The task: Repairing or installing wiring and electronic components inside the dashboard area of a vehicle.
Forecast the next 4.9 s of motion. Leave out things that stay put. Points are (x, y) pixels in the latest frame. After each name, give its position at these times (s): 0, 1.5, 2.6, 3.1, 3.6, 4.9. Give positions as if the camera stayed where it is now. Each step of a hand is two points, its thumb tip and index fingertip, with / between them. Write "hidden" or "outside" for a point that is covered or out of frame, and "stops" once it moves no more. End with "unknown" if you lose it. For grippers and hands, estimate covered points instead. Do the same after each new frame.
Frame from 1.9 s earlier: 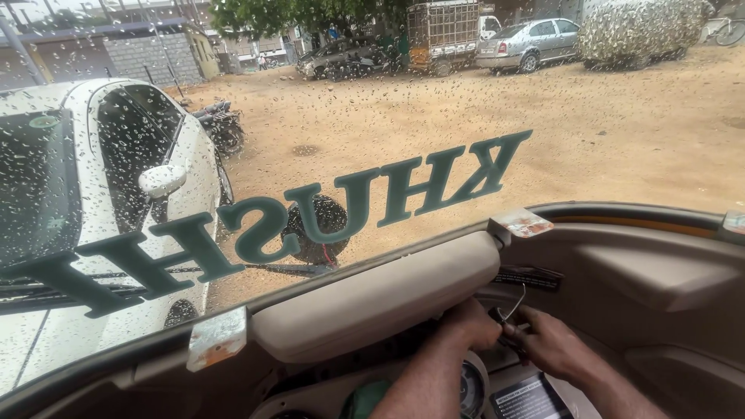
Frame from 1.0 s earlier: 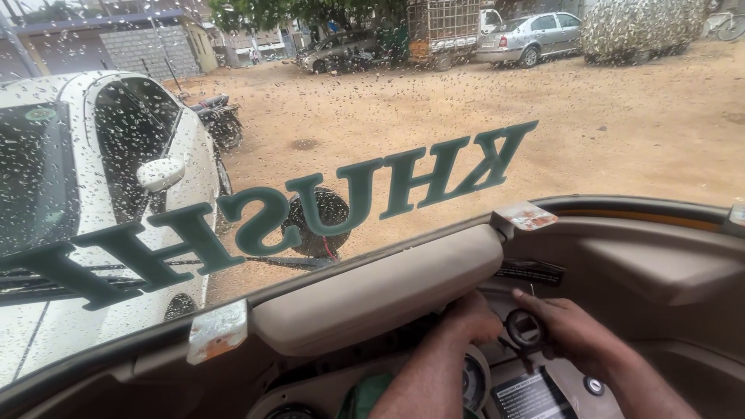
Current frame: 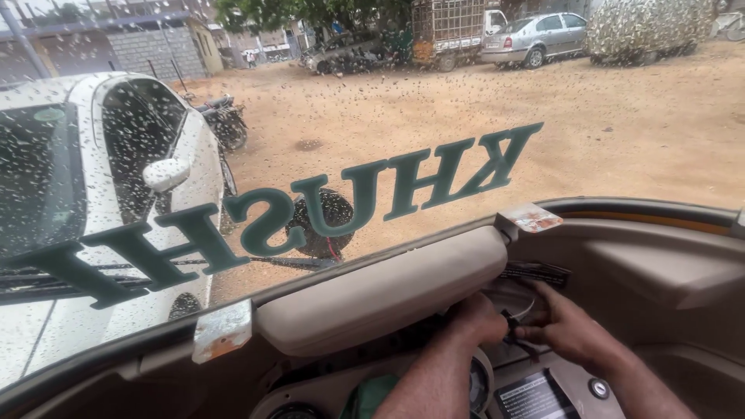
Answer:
black electrical tape roll: (510, 327) (527, 343) (524, 323) (525, 311) hidden hidden
black wire harness with red connector: (524, 347) (539, 358) hidden (540, 353) (531, 349) (527, 358)
left hand: (494, 324)/(473, 295) (502, 337)/(509, 328) (542, 363)/(508, 328) (544, 343)/(504, 292) (510, 312)/(500, 297) (523, 323)/(520, 316)
right hand: (516, 328)/(525, 281) (536, 330)/(521, 323) (529, 305)/(517, 312) (539, 304)/(533, 314) (524, 311)/(532, 308) (524, 309)/(532, 312)

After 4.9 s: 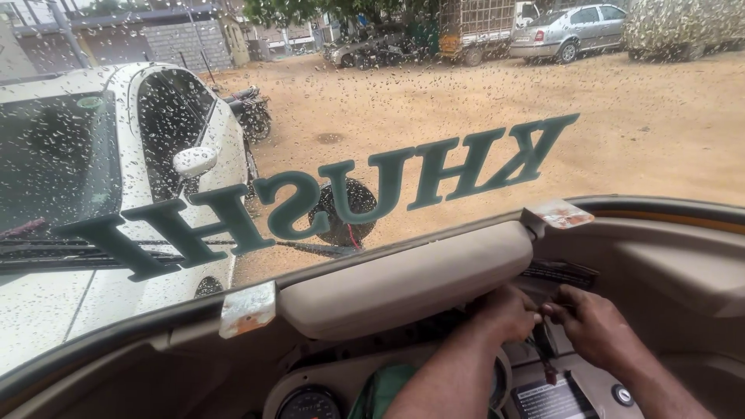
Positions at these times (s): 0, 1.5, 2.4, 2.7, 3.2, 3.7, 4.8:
thin white wire: hidden (547, 294) (521, 281) (520, 283) (523, 291) (552, 287) (587, 304)
black wire harness with red connector: (546, 355) (542, 366) (531, 343) (526, 343) (539, 352) (549, 342) (542, 363)
left hand: (543, 319)/(540, 312) (528, 322)/(506, 278) (521, 309)/(497, 283) (526, 309)/(503, 287) (534, 294)/(521, 280) (522, 311)/(516, 298) (588, 311)/(582, 312)
right hand: (545, 305)/(553, 308) (537, 341)/(543, 335) (521, 321)/(529, 311) (529, 322)/(534, 321) (580, 286)/(567, 298) (586, 302)/(580, 311) (590, 300)/(585, 311)

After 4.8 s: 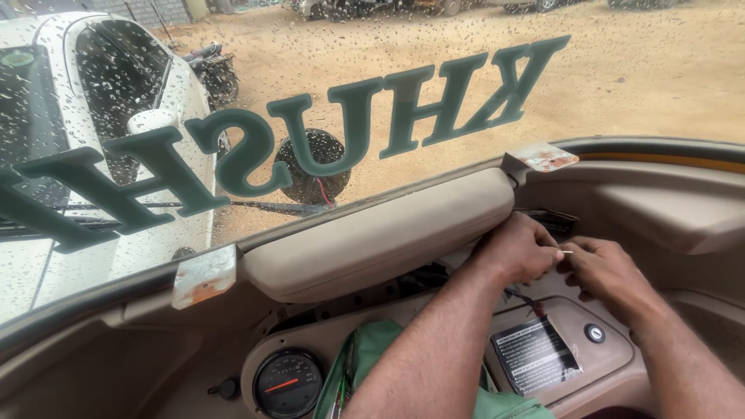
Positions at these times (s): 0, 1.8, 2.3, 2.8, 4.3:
thin white wire: (563, 251) (563, 266) (563, 266) (545, 249) (524, 241)
left hand: (564, 257)/(558, 259) (541, 267)/(558, 262) (553, 267)/(553, 269) (536, 255)/(539, 258) (506, 264)/(505, 254)

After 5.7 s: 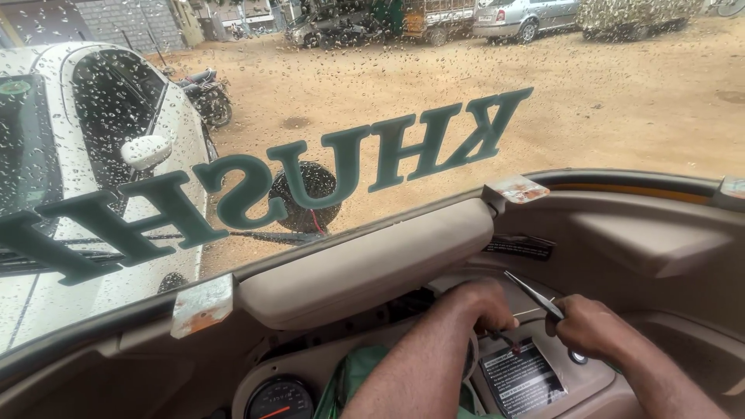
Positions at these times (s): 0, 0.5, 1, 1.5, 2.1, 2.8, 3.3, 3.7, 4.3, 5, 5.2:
green-handled long-nose pliers: (547, 305) (551, 306) (554, 297) (552, 301) (545, 300) (548, 282) (557, 293) (552, 302) (534, 305) stops
thin white wire: (525, 313) (531, 306) (532, 298) (529, 289) (527, 294) (527, 295) (512, 278) (515, 285) (513, 291) hidden hidden
black wire harness with red connector: (509, 340) (523, 322) (525, 310) (525, 297) (521, 301) (516, 315) (512, 324) stops
left hand: (514, 324)/(493, 319) (520, 314)/(512, 312) (518, 324)/(524, 307) (521, 304)/(520, 291) (521, 312)/(524, 295) (518, 315)/(518, 296) (514, 294)/(508, 290) (517, 301)/(510, 292) (514, 292)/(505, 302) (511, 288)/(507, 291) (507, 287)/(504, 288)
right hand: (566, 326)/(554, 330) (566, 332)/(555, 332) (566, 324)/(553, 321) (551, 322)/(539, 320) (551, 326)/(541, 326) (544, 313)/(547, 298) (555, 313)/(576, 293) (535, 315)/(547, 319) (519, 307)/(526, 321) (514, 305)/(532, 333) (513, 303)/(529, 332)

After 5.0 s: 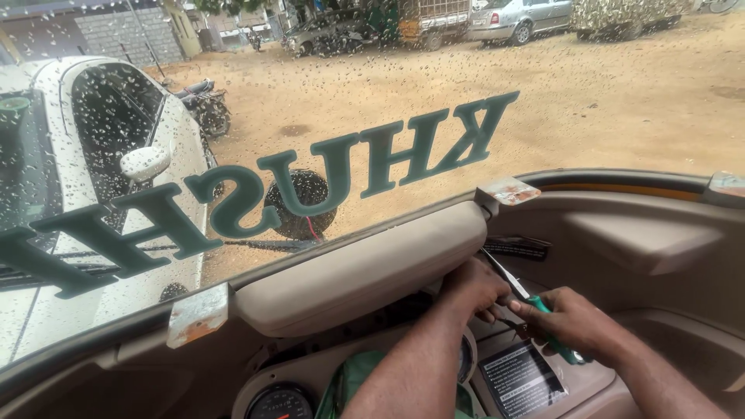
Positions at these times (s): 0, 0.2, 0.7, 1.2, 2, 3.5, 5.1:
left hand: (509, 289)/(506, 292) (505, 288)/(502, 289) (504, 283)/(498, 294) (507, 290)/(504, 293) (509, 290)/(498, 286) (526, 293)/(510, 290) (518, 285)/(518, 285)
right hand: (513, 306)/(532, 334) (512, 304)/(529, 333) (509, 309)/(531, 331) (514, 309)/(531, 328) (511, 311)/(533, 335) (528, 287)/(526, 320) (668, 365)/(654, 345)

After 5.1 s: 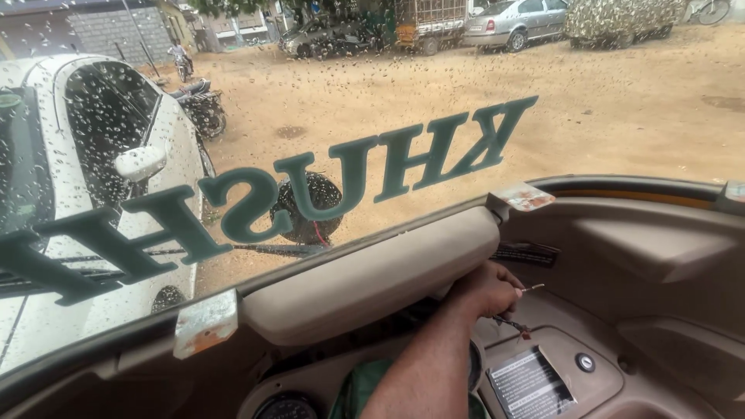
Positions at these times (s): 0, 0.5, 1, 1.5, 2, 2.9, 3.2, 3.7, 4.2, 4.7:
thin white wire: (530, 289) (526, 288) (525, 291) (529, 301) (527, 310) (528, 309) (530, 306) (529, 307) (528, 314) (538, 322)
black wire harness with red connector: (514, 325) (508, 326) (508, 332) (520, 325) (526, 324) (515, 333) (515, 331) (523, 328) (525, 327) (534, 331)
left hand: (520, 295)/(520, 294) (517, 295)/(517, 294) (516, 297)/(516, 296) (518, 306)/(521, 303) (517, 316)/(521, 302) (511, 312)/(518, 308) (508, 309)/(517, 311) (513, 311)/(519, 307) (527, 322)/(525, 312) (533, 332)/(532, 318)
right hand: (672, 377)/(657, 356) (535, 346)/(517, 334) (526, 356)/(508, 342) (532, 321)/(527, 306) (532, 311)/(535, 312) (544, 331)/(538, 318) (530, 345)/(525, 335) (542, 324)/(543, 319) (535, 317)/(540, 311) (546, 315)/(547, 332)

